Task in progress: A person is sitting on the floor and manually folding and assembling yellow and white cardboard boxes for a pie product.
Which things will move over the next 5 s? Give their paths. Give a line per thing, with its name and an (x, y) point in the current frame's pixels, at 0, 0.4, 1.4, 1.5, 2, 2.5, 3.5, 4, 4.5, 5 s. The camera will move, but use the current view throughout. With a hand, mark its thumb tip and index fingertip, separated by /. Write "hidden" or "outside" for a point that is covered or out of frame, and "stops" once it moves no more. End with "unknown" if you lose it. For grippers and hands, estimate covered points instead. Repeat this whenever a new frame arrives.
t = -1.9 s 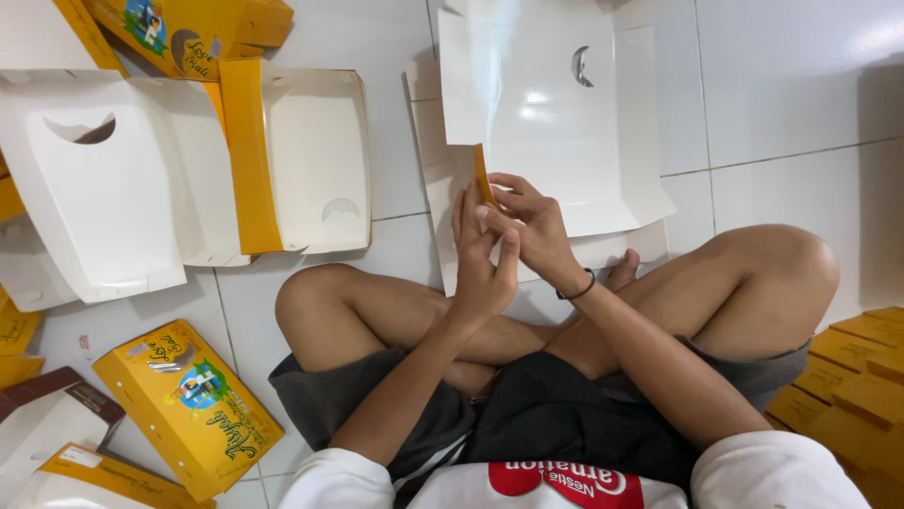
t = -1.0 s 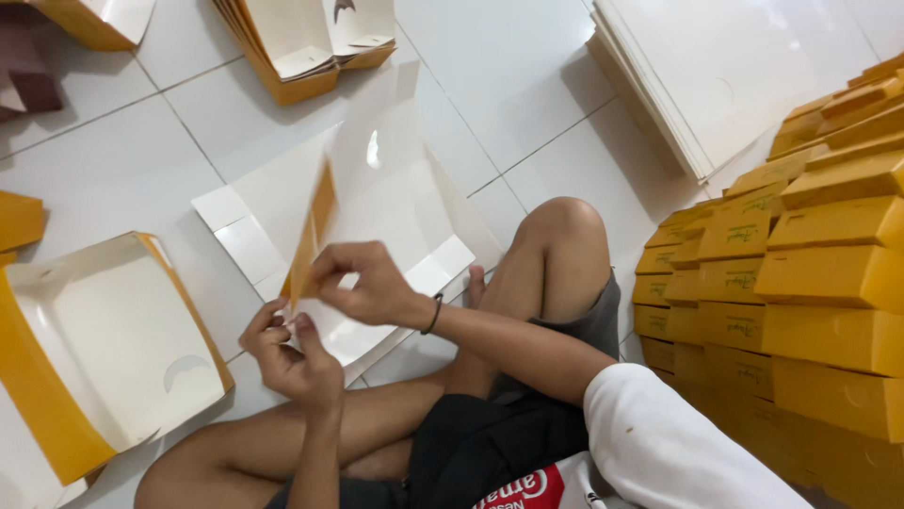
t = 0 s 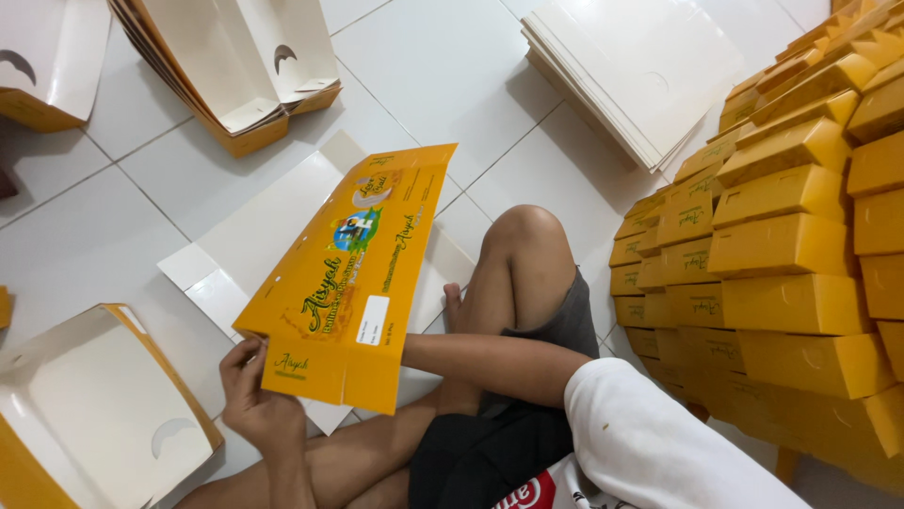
yellow and white cardboard pie box: (353, 276) (342, 250) (328, 259) (333, 258) (315, 257) (277, 321) (302, 309) (242, 301) (193, 311) (230, 334)
left hand: (281, 361)/(266, 351) (322, 357)/(309, 327) (250, 360)/(249, 357) (256, 359)/(258, 362) (274, 355)/(231, 328) (136, 414)/(107, 379) (309, 299)/(290, 276) (282, 337)/(255, 296) (205, 338)/(139, 326) (187, 377)/(157, 333)
right hand: (281, 320)/(264, 325) (269, 338)/(286, 339) (267, 364)/(255, 355) (269, 356)/(266, 353) (262, 368)/(235, 324) (344, 210)/(351, 215) (337, 291)/(337, 281) (311, 364)/(273, 333) (316, 302)/(310, 295) (337, 338)/(321, 327)

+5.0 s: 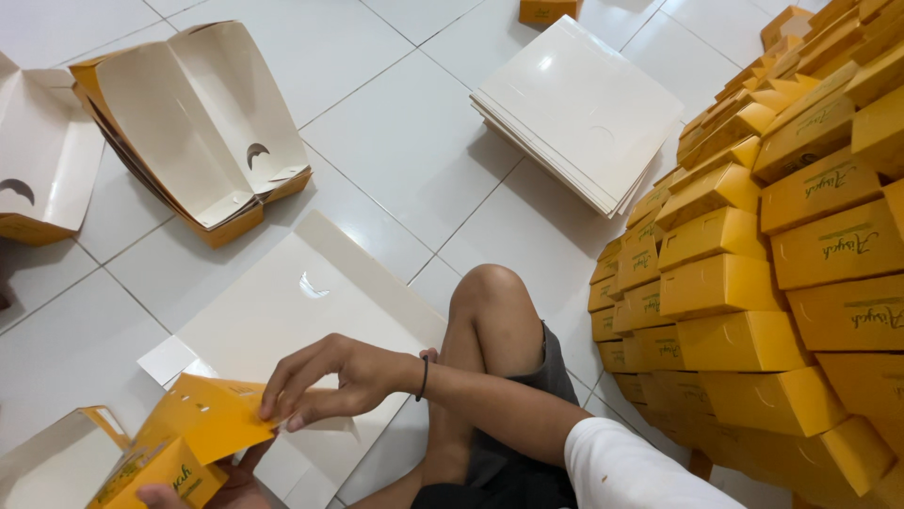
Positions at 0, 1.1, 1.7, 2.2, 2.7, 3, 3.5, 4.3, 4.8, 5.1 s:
yellow and white cardboard pie box: (191, 445) (189, 477) (118, 462) (147, 495) (126, 482) (204, 404) (241, 446) (250, 414) (229, 469) (268, 447)
left hand: (144, 498)/(127, 447) (287, 439)/(242, 420) (283, 439)/(286, 427) (255, 458)/(216, 431) (216, 474)/(221, 461) (232, 488)/(219, 474) unknown
right hand: (295, 437)/(279, 428) (275, 442)/(235, 415) (268, 409)/(281, 420) (265, 452)/(263, 451) (252, 505)/(222, 474) (266, 465)/(238, 420) (329, 366)/(298, 347) (351, 372)/(312, 368) (290, 419)/(259, 403) (315, 399)/(323, 409)

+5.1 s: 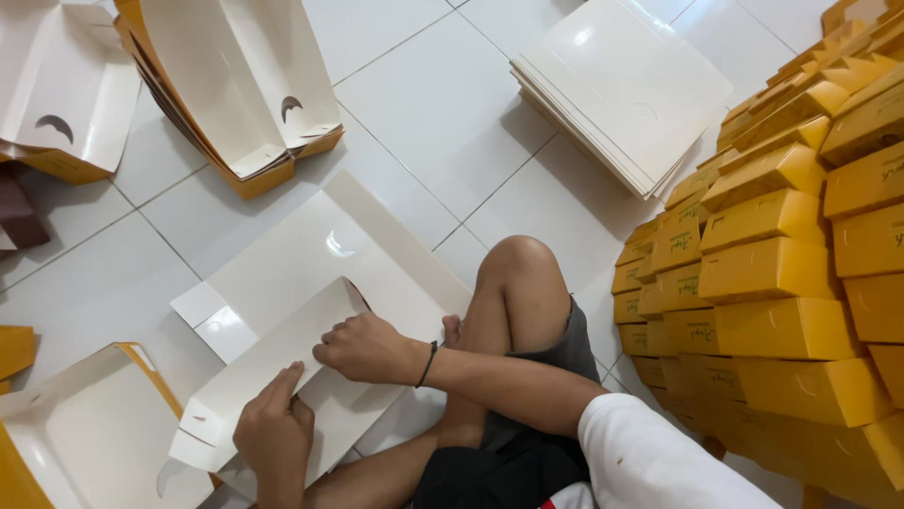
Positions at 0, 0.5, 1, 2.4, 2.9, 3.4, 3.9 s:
yellow and white cardboard pie box: (297, 393) (293, 369) (227, 130) (195, 148) stops
yellow and white cardboard pie box: (318, 262) (318, 262) (318, 262) (322, 333) (330, 310) (271, 299) (270, 261)
left hand: (289, 408)/(301, 372) (291, 381)/(291, 372) (341, 394)/(322, 367) (322, 399)/(301, 373) (286, 396)/(272, 367) (288, 391)/(277, 361) (286, 366)/(281, 347)
right hand: (338, 354)/(346, 364) (345, 328)/(314, 332) (327, 139)/(321, 121) (260, 295)/(242, 270) (303, 222)/(296, 230) (330, 436)/(256, 405) (293, 327)/(299, 338)

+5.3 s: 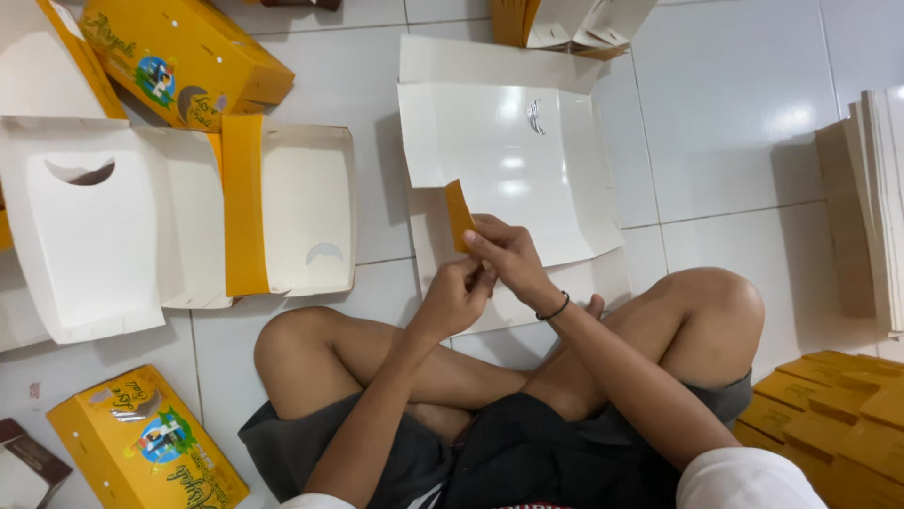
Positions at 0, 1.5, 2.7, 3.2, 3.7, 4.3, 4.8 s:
yellow and white cardboard pie box: (508, 156) (582, 225) (551, 212) (577, 194) (547, 225) (559, 219) (550, 208)
left hand: (496, 273)/(494, 291) (460, 239)/(462, 245) (486, 263)/(466, 220) (459, 244)/(452, 247) (427, 238)/(424, 262) (442, 240)/(444, 226) (469, 251)/(451, 232)
right hand: (468, 236)/(465, 235) (519, 239)/(511, 223) (465, 266)/(464, 272) (502, 221)/(505, 215) (447, 254)/(445, 241) (460, 236)/(458, 218) (466, 226)/(463, 237)

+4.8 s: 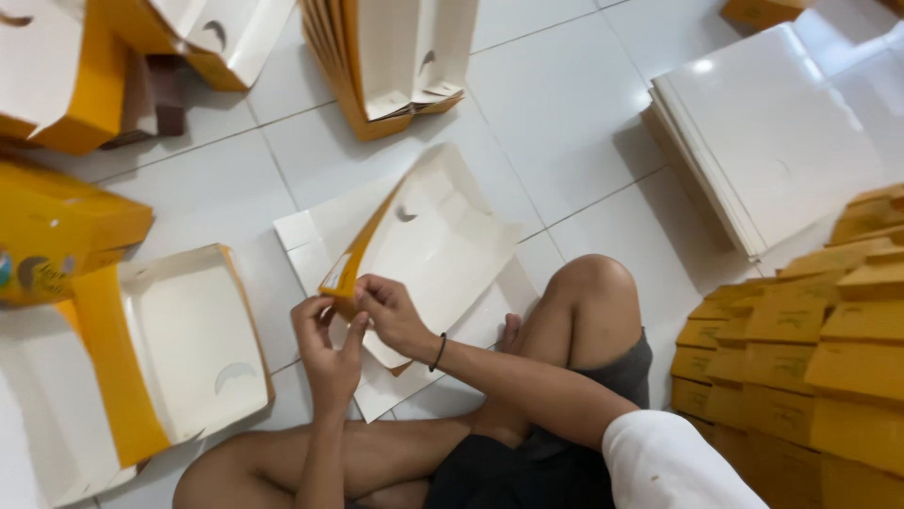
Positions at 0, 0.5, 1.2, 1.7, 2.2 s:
yellow and white cardboard pie box: (424, 254) (347, 289) (296, 258) (277, 280) (276, 292)
left hand: (360, 321)/(336, 309) (256, 337)/(228, 327) (282, 359)/(266, 329) (328, 348)/(314, 333) (328, 344)/(299, 326)
right hand: (351, 297)/(352, 309) (368, 268)/(381, 238) (349, 341)/(346, 331) (341, 352)/(342, 344) (337, 379)/(330, 363)

